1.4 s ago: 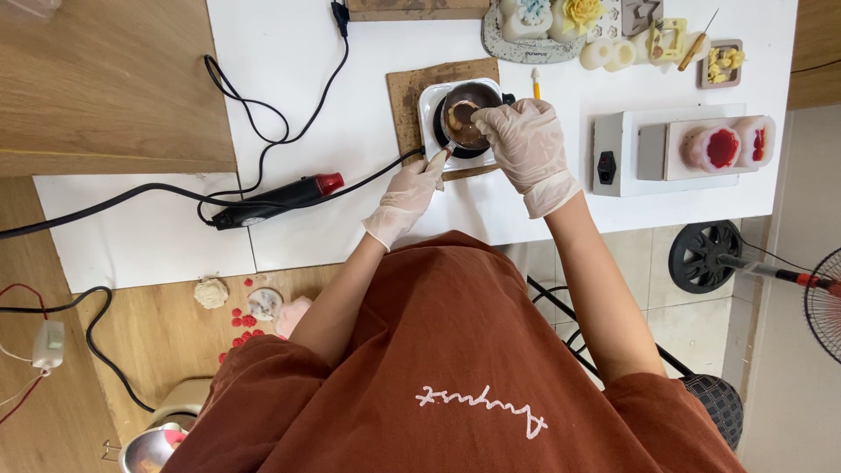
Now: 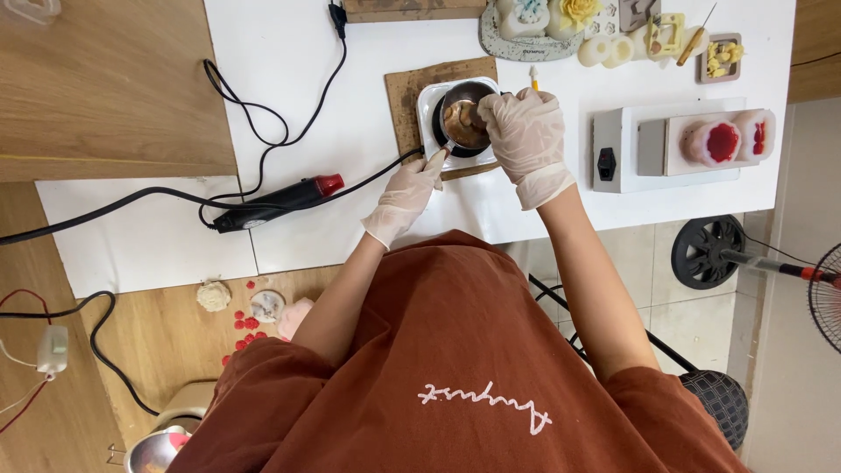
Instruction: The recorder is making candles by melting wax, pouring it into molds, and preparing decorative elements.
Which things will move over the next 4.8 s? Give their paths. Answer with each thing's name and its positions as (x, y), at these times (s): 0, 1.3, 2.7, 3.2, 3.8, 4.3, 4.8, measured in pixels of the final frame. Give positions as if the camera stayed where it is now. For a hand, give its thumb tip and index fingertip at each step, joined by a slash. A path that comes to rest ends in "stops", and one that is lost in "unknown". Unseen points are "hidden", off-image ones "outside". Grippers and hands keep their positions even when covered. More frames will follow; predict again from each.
right hand: (484, 112)/(483, 114) (472, 115)/(474, 114) (481, 113)/(479, 116) (498, 100)/(496, 102) (481, 109)/(480, 108) (477, 125)/(479, 124) (483, 128)/(482, 128)

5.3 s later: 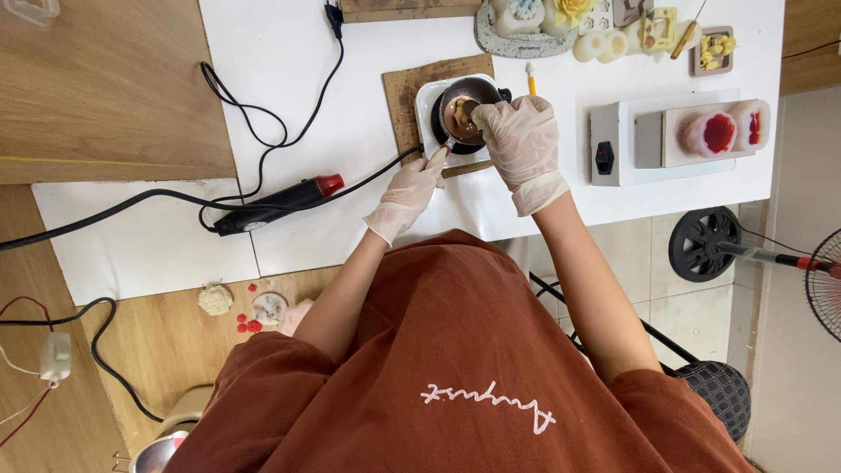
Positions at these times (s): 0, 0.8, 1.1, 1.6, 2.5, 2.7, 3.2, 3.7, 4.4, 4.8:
right hand: (483, 118)/(480, 118) (486, 100)/(485, 100) (474, 116)/(474, 112) (480, 111)/(481, 110) (482, 111)/(485, 110) (480, 108)/(484, 111) (484, 102)/(489, 104) (484, 88)/(487, 91) (499, 91)/(497, 92) (506, 111)/(498, 112)

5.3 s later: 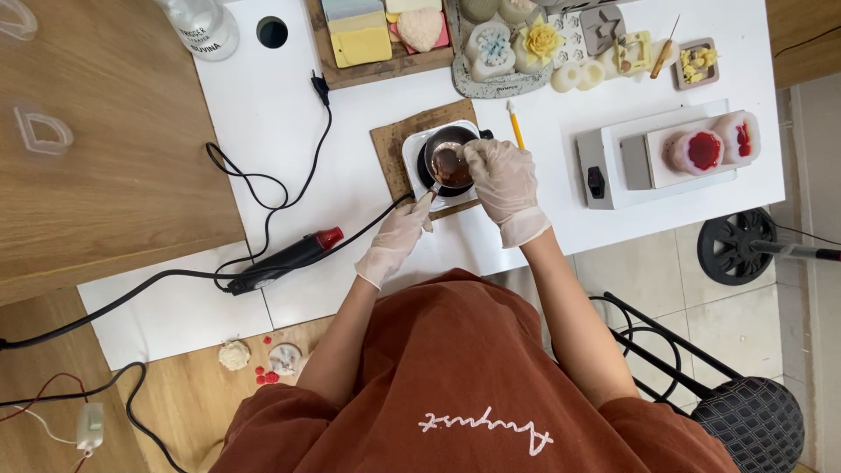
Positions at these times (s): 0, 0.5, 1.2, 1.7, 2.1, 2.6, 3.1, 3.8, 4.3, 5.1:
small metal melting pot with wooden handle: (451, 158) (450, 155) (451, 159) (445, 158) (457, 134) (465, 132) (464, 151) (441, 142) stops
small metal stirring spoon: (449, 160) (448, 167) (456, 172) (454, 166) (464, 134) (485, 125) (480, 146) (461, 141) (449, 144) (447, 157)
left hand: (430, 198)/(427, 232) (429, 196)/(426, 231) (427, 196)/(422, 231) (421, 197)/(418, 232) (416, 172)/(412, 205) (428, 169)/(412, 203) (434, 184)/(422, 216) (413, 177)/(401, 201) (415, 192)/(410, 215) (418, 186)/(412, 209)
right hand: (469, 151)/(467, 154) (463, 162)/(464, 162) (467, 170)/(468, 181) (463, 165)/(464, 169) (494, 120)/(481, 130) (514, 114)/(507, 115) (497, 140)/(494, 138) (479, 133)/(481, 129) (467, 137)/(465, 138) (464, 129)/(471, 143)

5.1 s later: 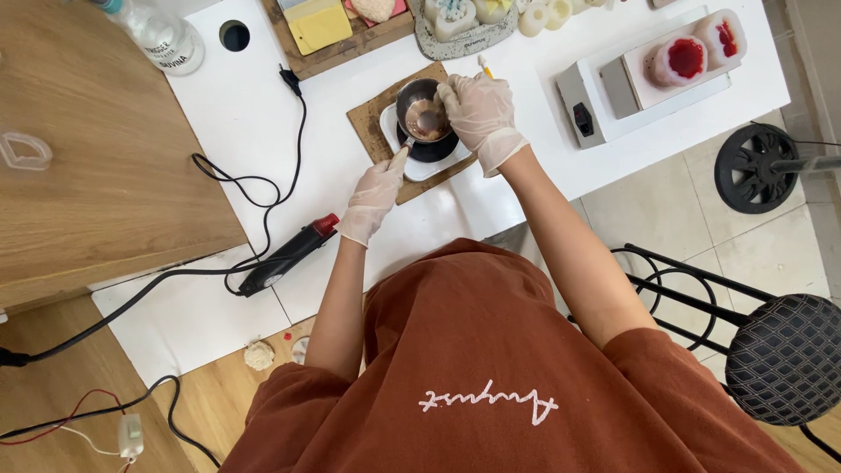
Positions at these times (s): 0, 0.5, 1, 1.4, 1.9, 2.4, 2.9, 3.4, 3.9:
small metal stirring spoon: (430, 118) (427, 120) (433, 116) (432, 120) (438, 108) (437, 116) (437, 103) (439, 116) (435, 117)
left hand: (406, 153)/(405, 180) (408, 153)/(403, 185) (408, 153)/(405, 185) (406, 152)/(403, 185) (408, 151)/(403, 187) (411, 162)/(412, 166) (408, 158)/(406, 188) (405, 177)/(412, 161) (411, 161)/(406, 193)
right hand: (441, 87)/(451, 101) (435, 96)/(439, 101) (436, 96)/(443, 101) (448, 96)/(446, 106) (451, 88)/(453, 96) (448, 88)/(451, 96) (444, 79)/(447, 89) (436, 86)/(442, 91) (430, 79)/(437, 89)

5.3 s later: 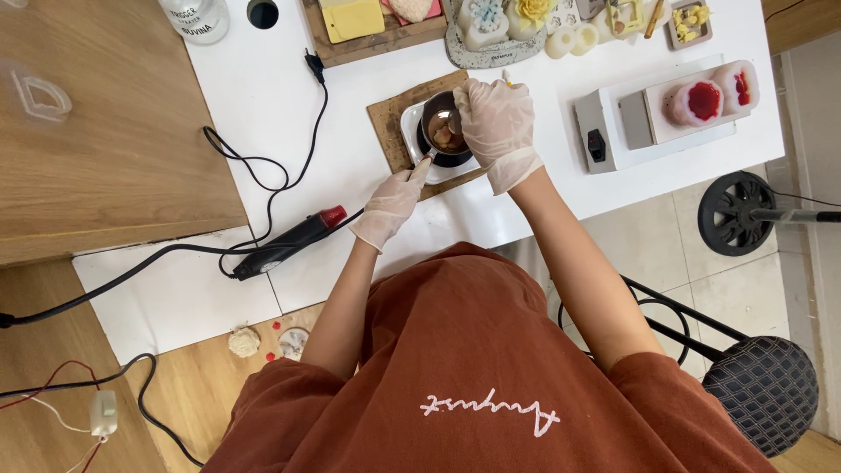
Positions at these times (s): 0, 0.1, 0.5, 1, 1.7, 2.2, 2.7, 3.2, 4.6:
right hand: (460, 90)/(466, 102) (461, 101)/(461, 106) (457, 105)/(457, 109) (449, 111)/(455, 115) (465, 132)/(465, 134) (463, 126)/(463, 128) (460, 120)/(460, 120) (471, 115)/(469, 115) (471, 111)/(469, 116)

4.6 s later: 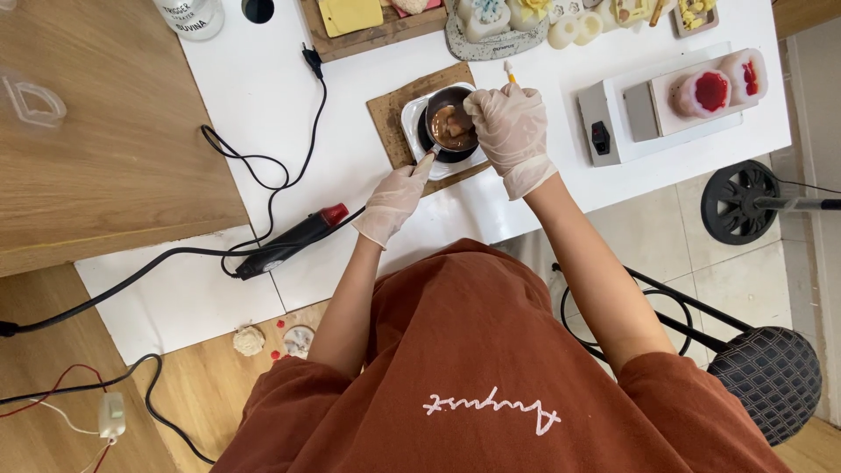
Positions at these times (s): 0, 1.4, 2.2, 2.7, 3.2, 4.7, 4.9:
small metal melting pot with wooden handle: (453, 120) (454, 120) (454, 123) (455, 126) (455, 132) (449, 139) (440, 137)
left hand: (431, 158)/(420, 190) (432, 159)/(422, 193) (431, 161)/(423, 193) (430, 165)/(422, 193) (435, 176)/(428, 204) (441, 180)/(441, 205) (438, 181)/(439, 203)
right hand: (474, 105)/(471, 111) (479, 100)/(476, 106) (476, 112)/(473, 115) (479, 112)/(477, 115) (479, 119)/(490, 126) (489, 134)/(489, 136) (481, 132)/(482, 133)

